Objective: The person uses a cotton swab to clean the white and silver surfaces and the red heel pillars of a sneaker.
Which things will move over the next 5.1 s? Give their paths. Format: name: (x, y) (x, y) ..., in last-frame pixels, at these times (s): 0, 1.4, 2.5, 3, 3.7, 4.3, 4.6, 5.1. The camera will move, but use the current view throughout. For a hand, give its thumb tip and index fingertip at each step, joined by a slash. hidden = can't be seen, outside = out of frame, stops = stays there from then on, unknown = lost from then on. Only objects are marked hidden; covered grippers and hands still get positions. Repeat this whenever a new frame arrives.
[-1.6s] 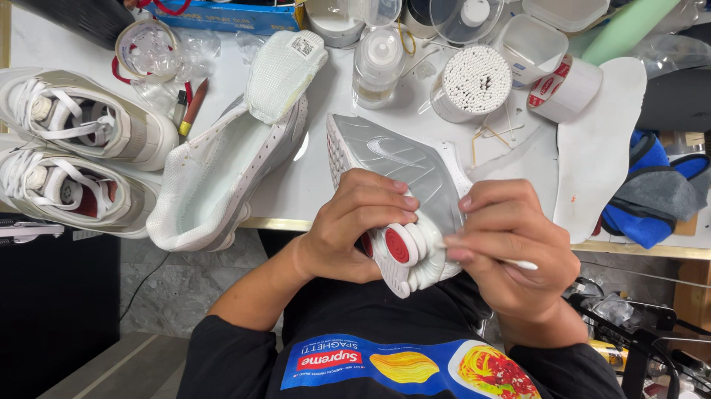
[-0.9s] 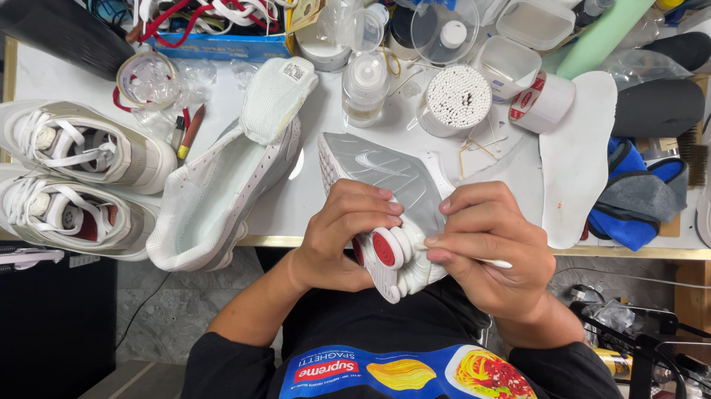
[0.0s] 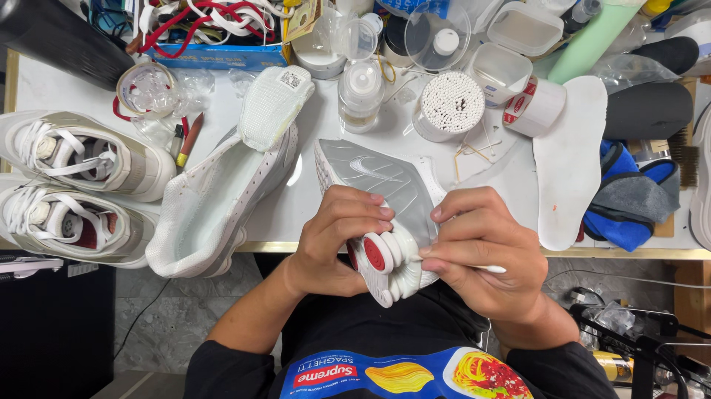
white and silver sneaker with red heel pillars: (384, 211) (384, 210) (386, 212) (388, 213) (388, 213) (390, 219) (388, 225) (379, 220)
cotton swab: (461, 264) (461, 263) (463, 262) (460, 266) (465, 260) (454, 253) (447, 258) (444, 269)
right hand: (413, 265)/(423, 246) (415, 262)/(424, 245) (418, 260)/(427, 243) (417, 267)/(426, 251) (421, 255)/(429, 241) (417, 254)/(428, 244) (410, 258)/(420, 248) (407, 268)/(413, 258)

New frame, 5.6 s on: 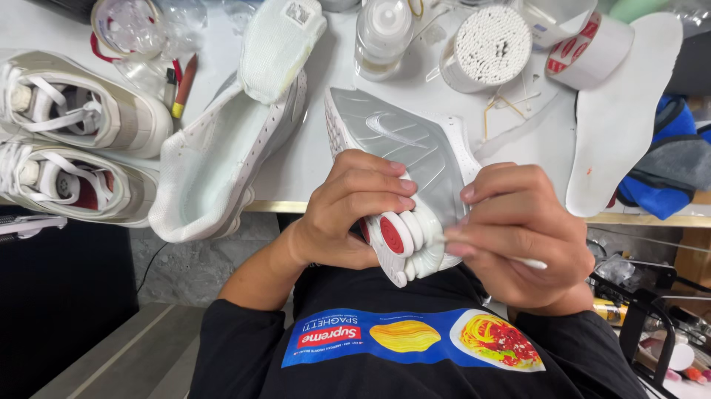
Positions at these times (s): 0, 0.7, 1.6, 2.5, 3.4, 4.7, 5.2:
cotton swab: (492, 252) (517, 267) (482, 267) (482, 253) (484, 257) (479, 254) (479, 265)
left hand: (415, 246)/(405, 203) (420, 244)/(403, 214) (442, 247)/(426, 215) (440, 250)/(435, 230) (437, 248)/(436, 231) (434, 254)/(434, 234) (432, 256)/(426, 235)
right hand: (441, 242)/(456, 228) (470, 254)/(483, 240) (430, 262)/(446, 246) (440, 254)/(451, 239) (443, 266)/(452, 242) (438, 265)/(446, 244) (433, 280)/(440, 254)

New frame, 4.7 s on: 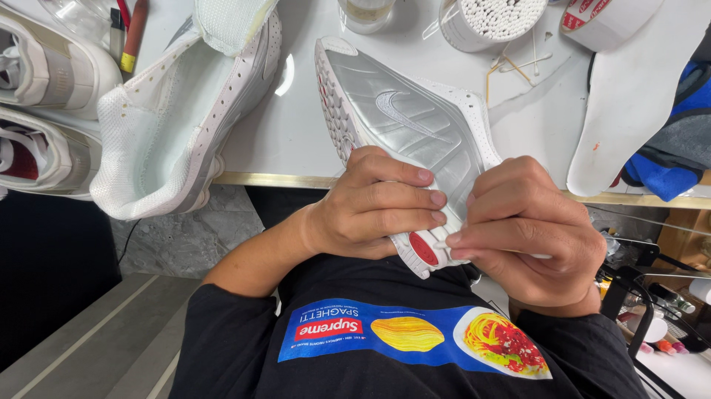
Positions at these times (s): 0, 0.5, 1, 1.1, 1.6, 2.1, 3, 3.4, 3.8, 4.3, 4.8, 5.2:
white and silver sneaker with red heel pillars: (418, 146) (415, 149) (422, 156) (422, 151) (424, 141) (331, 194) (354, 150) (361, 152) (325, 199) (368, 254) (379, 262) (384, 263)
cotton swab: (494, 250) (494, 264) (564, 274) (543, 289) (601, 245) (655, 85) outside outside outside (474, 203) (465, 238) (455, 245)
left hand: (436, 241)/(439, 221) (434, 243)/(430, 222) (420, 232)/(397, 203) (421, 225)/(390, 197) (420, 213)/(374, 159) (246, 252)/(301, 49) (282, 108)/(362, 64) (278, 115)/(374, 75) (213, 122)/(368, 113) (293, 221)/(407, 178) (321, 269)/(409, 193) (327, 284)/(411, 200)
right hand: (443, 259)/(456, 237) (437, 277)/(449, 250) (514, 260)/(528, 235) (478, 275)/(511, 250) (551, 220)/(579, 221) (620, 98)/(699, 44) outside outside outside (468, 193)/(473, 182) (454, 230)/(459, 216) (452, 242)/(456, 223)

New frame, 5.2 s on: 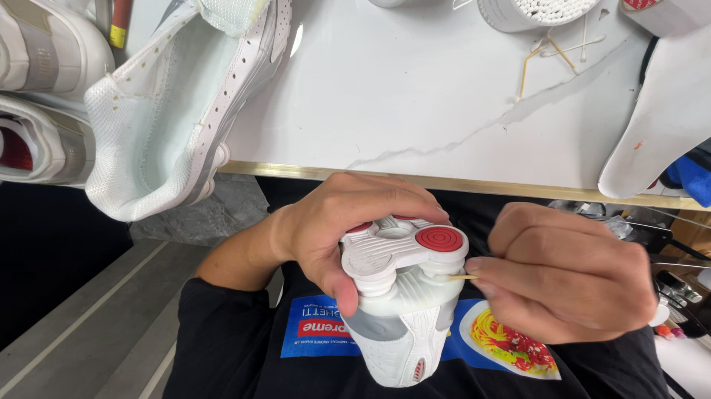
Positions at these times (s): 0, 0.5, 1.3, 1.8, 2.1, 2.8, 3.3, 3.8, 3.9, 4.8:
white and silver sneaker with red heel pillars: (402, 294) (409, 286) (394, 276) (404, 283) (408, 290) (395, 296) (388, 302) (374, 308) (375, 307) (379, 305)
cotton swab: (483, 277) (487, 272) (466, 250) (495, 246) (482, 254) (480, 267) (468, 271) (452, 279) (446, 268) (450, 277)
left hand: (339, 320)/(435, 218) (357, 317)/(435, 210) (398, 301)/(408, 192) (377, 293)/(418, 194) (346, 298)/(430, 206) (306, 303)/(424, 220) (296, 307)/(424, 230) (269, 281)/(410, 236) (269, 281)/(410, 236) (279, 274)/(418, 224)
right hand: (479, 271)/(487, 255) (482, 260)/(488, 246) (499, 288)/(463, 239) (502, 253)/(496, 226) (478, 249)/(479, 235) (470, 264)/(470, 253) (456, 268)/(457, 256) (441, 268)/(444, 259) stops

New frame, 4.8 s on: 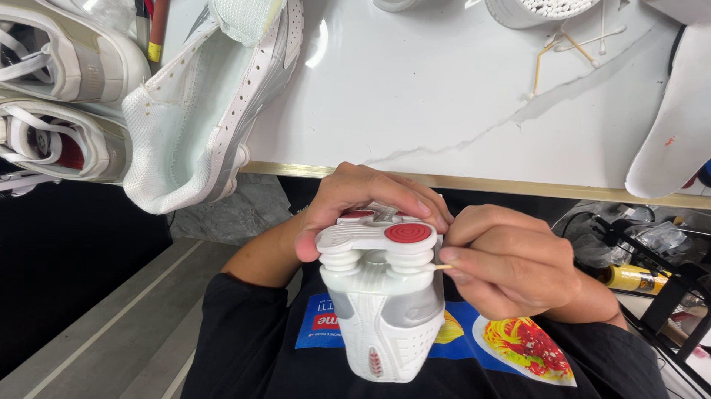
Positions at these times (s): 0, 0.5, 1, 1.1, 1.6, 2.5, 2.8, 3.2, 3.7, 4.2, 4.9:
white and silver sneaker with red heel pillars: (383, 290) (398, 289) (409, 290) (409, 289) (410, 286) (412, 277) (410, 274) (404, 293) stops
cotton swab: (455, 266) (480, 259) (490, 243) (496, 239) (490, 235) (465, 226) (488, 219) (471, 244) (483, 240) (475, 244) (475, 255)
left hand: (288, 257)/(425, 215) (319, 266)/(432, 199) (368, 296)/(434, 193) (371, 292)/(425, 195) (378, 280)/(426, 195) (400, 261)/(430, 190) (383, 257)/(430, 187) (326, 282)/(435, 212) (324, 272)/(430, 214) (317, 264)/(427, 210) (320, 271)/(431, 207)
right hand: (444, 257)/(447, 247) (471, 249)/(472, 242) (514, 247)/(500, 224) (521, 247)/(503, 223) (498, 245)/(492, 223) (501, 261)/(486, 229) (515, 246)/(502, 218) (464, 249)/(468, 229) (481, 237)/(483, 219) (465, 241)/(466, 229) (490, 283)/(475, 247)

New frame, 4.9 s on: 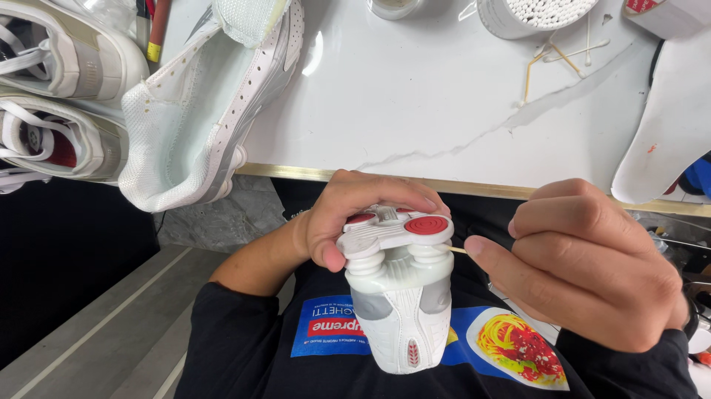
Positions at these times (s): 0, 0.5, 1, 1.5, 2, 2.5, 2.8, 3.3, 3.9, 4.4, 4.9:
white and silver sneaker with red heel pillars: (400, 286) (379, 298) (372, 300) (371, 185) (402, 201) (398, 194) (399, 183) (394, 176) (399, 206) (411, 233) (420, 255)
cotton swab: (472, 252) (451, 237) (442, 244) (537, 125) (499, 71) (510, 126) (486, 132) (478, 128) (503, 174) (521, 200) (542, 220)
left hand: (324, 266)/(428, 207) (269, 242)/(410, 217) (268, 214)/(400, 216) (329, 40)/(441, 83) (301, 71)/(408, 41) (312, 102)/(405, 54) (306, 95)/(403, 54) (288, 97)/(394, 53) (277, 158)/(411, 103) (283, 203)/(433, 135) (293, 240)/(448, 144)
right hand: (486, 278)/(473, 243) (443, 226)/(447, 219) (442, 230)/(439, 225) (522, 125)/(523, 122) (498, 78)/(487, 74) (497, 121)/(504, 116) (477, 121)/(488, 130) (472, 111)/(479, 113) (492, 159)/(509, 160) (511, 180)/(532, 187) (531, 189)/(560, 195)

